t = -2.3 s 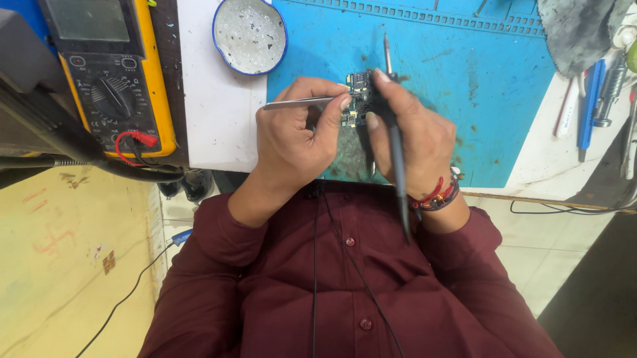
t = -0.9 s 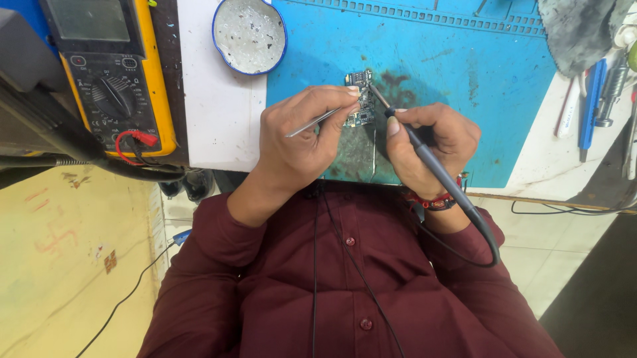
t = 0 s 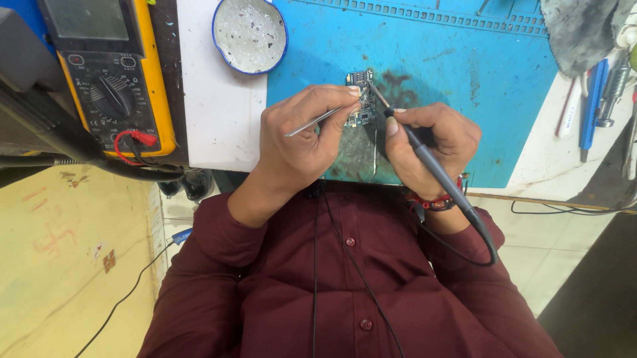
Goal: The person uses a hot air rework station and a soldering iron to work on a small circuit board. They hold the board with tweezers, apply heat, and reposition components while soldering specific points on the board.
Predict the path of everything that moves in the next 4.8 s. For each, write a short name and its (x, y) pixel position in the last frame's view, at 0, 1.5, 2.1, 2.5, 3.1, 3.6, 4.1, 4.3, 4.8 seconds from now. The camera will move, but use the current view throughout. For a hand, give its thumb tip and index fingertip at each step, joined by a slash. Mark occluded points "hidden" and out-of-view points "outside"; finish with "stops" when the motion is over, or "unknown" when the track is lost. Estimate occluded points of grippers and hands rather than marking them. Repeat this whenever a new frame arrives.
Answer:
grey soldering iron: (423, 152) (434, 150) (432, 150) (431, 150) (401, 137) (385, 138) (451, 154) (447, 164) (440, 164)
metal tweezers: (318, 118) (319, 118) (318, 119) (318, 119) (305, 109) (286, 101) (311, 111) (324, 115) (321, 118)
small circuit board: (361, 99) (362, 99) (362, 99) (362, 100) (358, 99) (347, 107) (361, 104) (362, 100) (363, 99)
left hand: (355, 103)/(352, 97) (355, 103)/(352, 97) (355, 103)/(352, 97) (355, 103)/(352, 97) (342, 97)/(338, 85) (327, 94)/(316, 82) (352, 104)/(348, 94) (358, 111)/(355, 102) (356, 110)/(356, 103)
right hand: (394, 119)/(401, 117) (398, 118)/(406, 114) (397, 117)/(405, 114) (397, 118)/(404, 113) (377, 119)/(385, 85) (341, 129)/(378, 82) (423, 116)/(434, 110) (415, 132)/(424, 131) (403, 131)/(411, 128)

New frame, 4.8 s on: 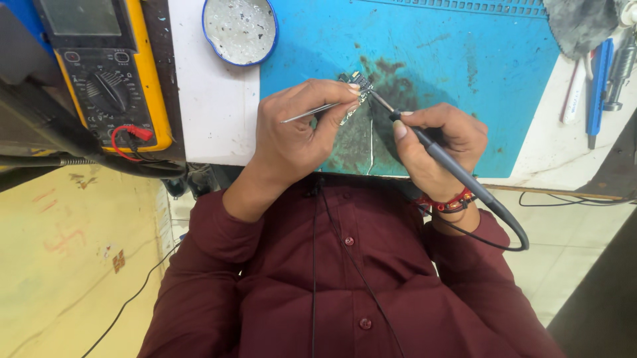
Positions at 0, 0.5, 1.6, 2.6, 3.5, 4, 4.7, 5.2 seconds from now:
metal tweezers: (317, 110) (319, 127) (317, 120) stops

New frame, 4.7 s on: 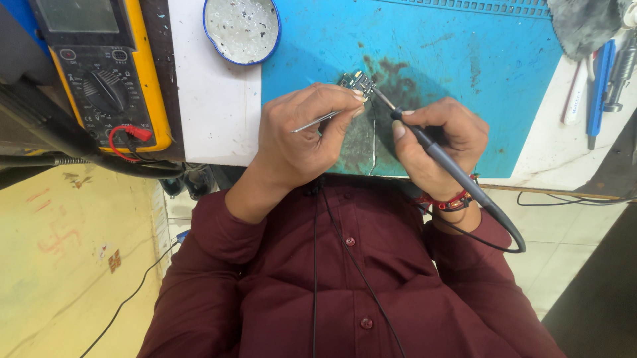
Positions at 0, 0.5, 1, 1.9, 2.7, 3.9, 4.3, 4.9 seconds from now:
grey soldering iron: (438, 154) (438, 155) (438, 155) (441, 156) (441, 156) (369, 117) (375, 107) (445, 156)
metal tweezers: (321, 118) (322, 120) (321, 119) (321, 118) (322, 118) (266, 99) (258, 89) (296, 92)
small circuit board: (359, 86) (359, 86) (359, 86) (360, 86) (359, 86) (338, 91) (345, 75) (345, 70)
left hand: (355, 109)/(353, 102) (356, 108)/(354, 101) (356, 108)/(354, 101) (356, 108)/(354, 101) (356, 108)/(354, 101) (297, 96)/(283, 82) (285, 86)/(274, 78) (335, 88)/(332, 80)
right hand: (401, 124)/(411, 120) (402, 123)/(411, 119) (402, 124)/(412, 121) (403, 125)/(414, 122) (403, 125)/(412, 122) (327, 107)/(369, 53) (340, 94)/(375, 45) (404, 119)/(416, 111)

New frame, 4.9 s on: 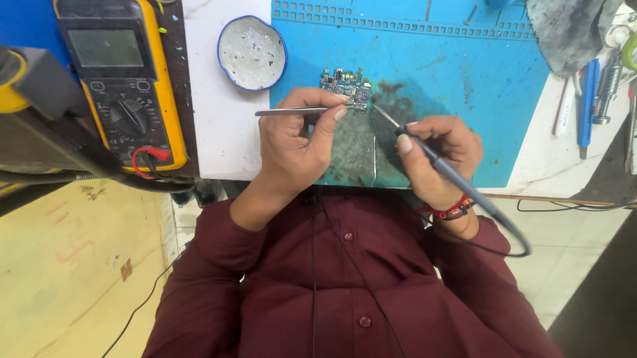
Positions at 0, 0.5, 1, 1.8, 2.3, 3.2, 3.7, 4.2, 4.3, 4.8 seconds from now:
right hand: (404, 132)/(415, 125) (391, 134)/(401, 133) stops

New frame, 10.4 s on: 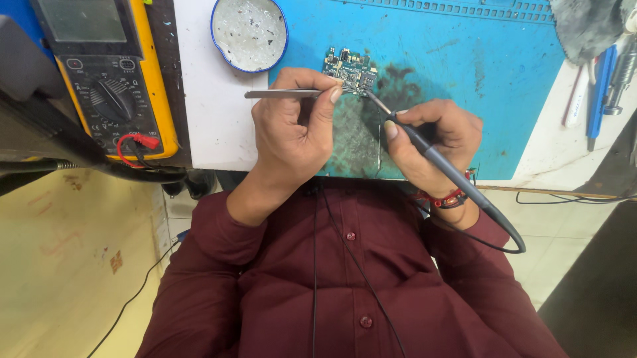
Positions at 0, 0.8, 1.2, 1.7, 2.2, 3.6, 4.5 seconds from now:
metal tweezers: (294, 93) (296, 91) (296, 91) (295, 91) (293, 92) (306, 100) (306, 100)
right hand: (392, 122)/(405, 118) (386, 123)/(396, 119) (383, 123)/(394, 119) (381, 125)/(390, 118) (380, 126)/(389, 119) (393, 118)/(405, 116) (388, 117)/(399, 115)

